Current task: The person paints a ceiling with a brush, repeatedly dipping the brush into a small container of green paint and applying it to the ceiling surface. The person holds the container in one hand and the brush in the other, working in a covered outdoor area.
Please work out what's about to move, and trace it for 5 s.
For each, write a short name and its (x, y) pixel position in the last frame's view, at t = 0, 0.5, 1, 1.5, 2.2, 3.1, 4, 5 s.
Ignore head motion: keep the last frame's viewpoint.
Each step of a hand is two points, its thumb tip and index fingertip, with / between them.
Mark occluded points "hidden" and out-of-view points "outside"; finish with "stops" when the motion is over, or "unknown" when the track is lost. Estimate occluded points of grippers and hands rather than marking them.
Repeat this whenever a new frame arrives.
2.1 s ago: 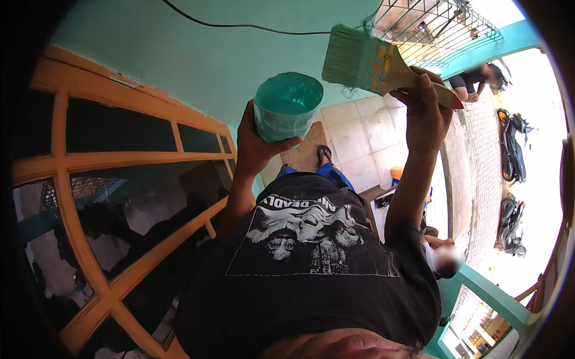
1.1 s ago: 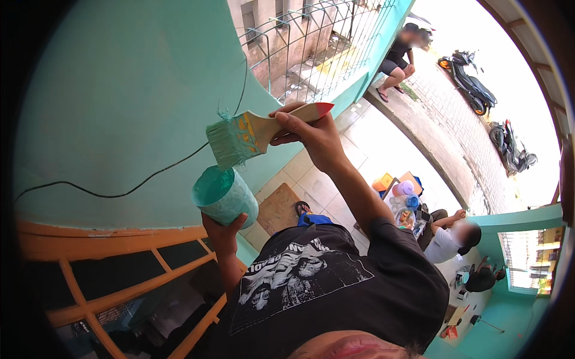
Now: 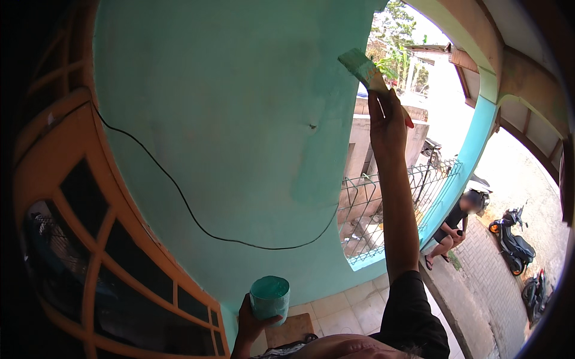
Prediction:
small green paint container: (270, 300) (248, 304) (255, 302) (255, 306) (250, 306) (245, 304) (248, 306) (243, 309)
paintbrush with red-tipped handle: (372, 79) outside (345, 10) (326, 68) (318, 65) hidden (320, 52) (315, 52)
left hand: (281, 318)/(261, 293) (263, 319)/(240, 297) (270, 318)/(246, 295) (269, 322)/(247, 302) (265, 321)/(241, 301) (259, 320)/(238, 298) (264, 320)/(239, 299) (258, 325)/(233, 301)
right hand: (392, 95)/(385, 87) (352, 1)/outside (358, 25)/(351, 12) (335, 84)/(328, 68) (329, 78)/(322, 64) (356, 4)/outside (327, 71)/(320, 55) (329, 41)/(328, 35)

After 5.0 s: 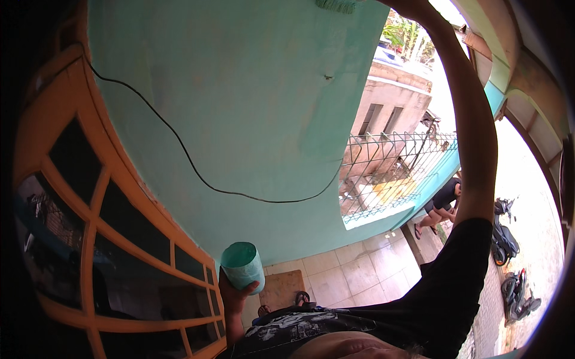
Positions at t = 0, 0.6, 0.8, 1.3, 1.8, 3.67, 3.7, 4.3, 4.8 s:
small green paint container: (243, 267) (246, 260) (247, 260) (251, 257) (246, 265) stops
paintbrush with red-tipped handle: (340, 4) outside (349, 2) outside (339, 65) (315, 70) (312, 72) (310, 74) (311, 127)
left hand: (258, 284)/(232, 259) (259, 277)/(238, 253) (261, 277)/(239, 254) (265, 274)/(242, 248) (260, 282)/(236, 258) (254, 285)/(228, 261) stops
right hand: outside outside (362, 18)/(356, 4) outside (353, 79)/(343, 65) (318, 95)/(313, 83) (317, 93)/(312, 81) (318, 100)/(310, 87) (323, 148)/(312, 138)

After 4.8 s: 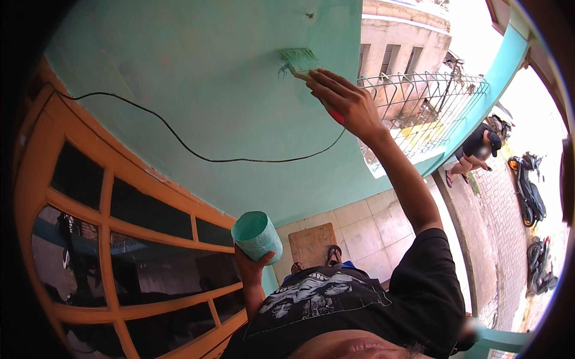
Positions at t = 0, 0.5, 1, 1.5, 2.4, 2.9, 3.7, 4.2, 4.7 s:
paintbrush with red-tipped handle: (305, 74) (315, 61) (320, 62) (317, 43) (312, 5) (306, 7) outside hidden outside
right hand: (324, 95)/(308, 86) (332, 83)/(316, 72) (338, 80)/(327, 71) outside outside outside outside unknown

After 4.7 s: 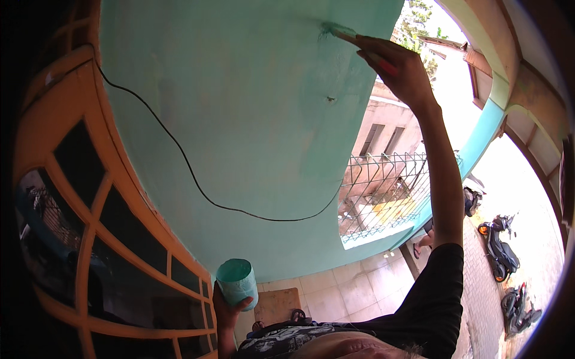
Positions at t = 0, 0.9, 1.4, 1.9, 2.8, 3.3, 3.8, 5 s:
paintbrush with red-tipped handle: (351, 39) outside (333, 53) (328, 74) (316, 130) (304, 134) (313, 135) (306, 134)
right hand: (363, 55)/(358, 39) outside (348, 69)/(341, 55) (334, 100)/(327, 86) (325, 144)/(318, 134) (310, 158)/(301, 151) (319, 160)/(309, 151) (311, 160)/(303, 150)

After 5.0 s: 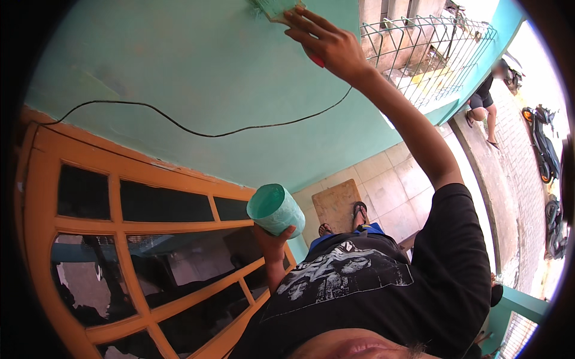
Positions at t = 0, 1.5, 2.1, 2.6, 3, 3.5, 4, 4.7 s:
paintbrush with red-tipped handle: (286, 14) (301, 81) (303, 74) (290, 61) (312, 59) (297, 78) (306, 53) (327, 37)
left hand: (293, 227)/(266, 205) (296, 227)/(267, 205) (294, 228)/(265, 208) (296, 228)/(266, 209) (294, 228)/(265, 209) (296, 225)/(267, 205) (299, 226)/(270, 207) (305, 223)/(273, 202)
right hand: (307, 41)/(289, 33) (315, 100)/(303, 95) (318, 96)/(305, 89) (302, 64)/(293, 63) (304, 47)/(291, 37) (310, 85)/(299, 83) (297, 38)/(286, 26) (342, 66)/(328, 59)

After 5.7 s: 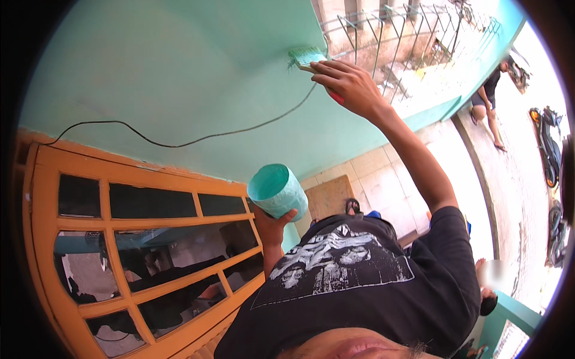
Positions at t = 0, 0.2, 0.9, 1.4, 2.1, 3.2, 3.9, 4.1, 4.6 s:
small green paint container: (278, 192) (282, 193) (290, 178) (305, 172) (281, 195) (284, 191) (287, 189) (288, 192) (285, 195)
paintbrush with red-tipped handle: (314, 67) (315, 35) (398, 87) (384, 97) hidden hidden outside outside outside
left hand: (295, 210)/(265, 186) (301, 211)/(272, 187) (309, 198)/(281, 172) (323, 194)/(294, 166) (302, 208)/(268, 190) (306, 207)/(272, 184) (307, 206)/(275, 183) (309, 207)/(276, 184) (306, 210)/(272, 187)
right hand: (328, 82)/(316, 77) (334, 66)/(319, 56) (413, 98)/(408, 92) (404, 102)/(399, 97) unknown

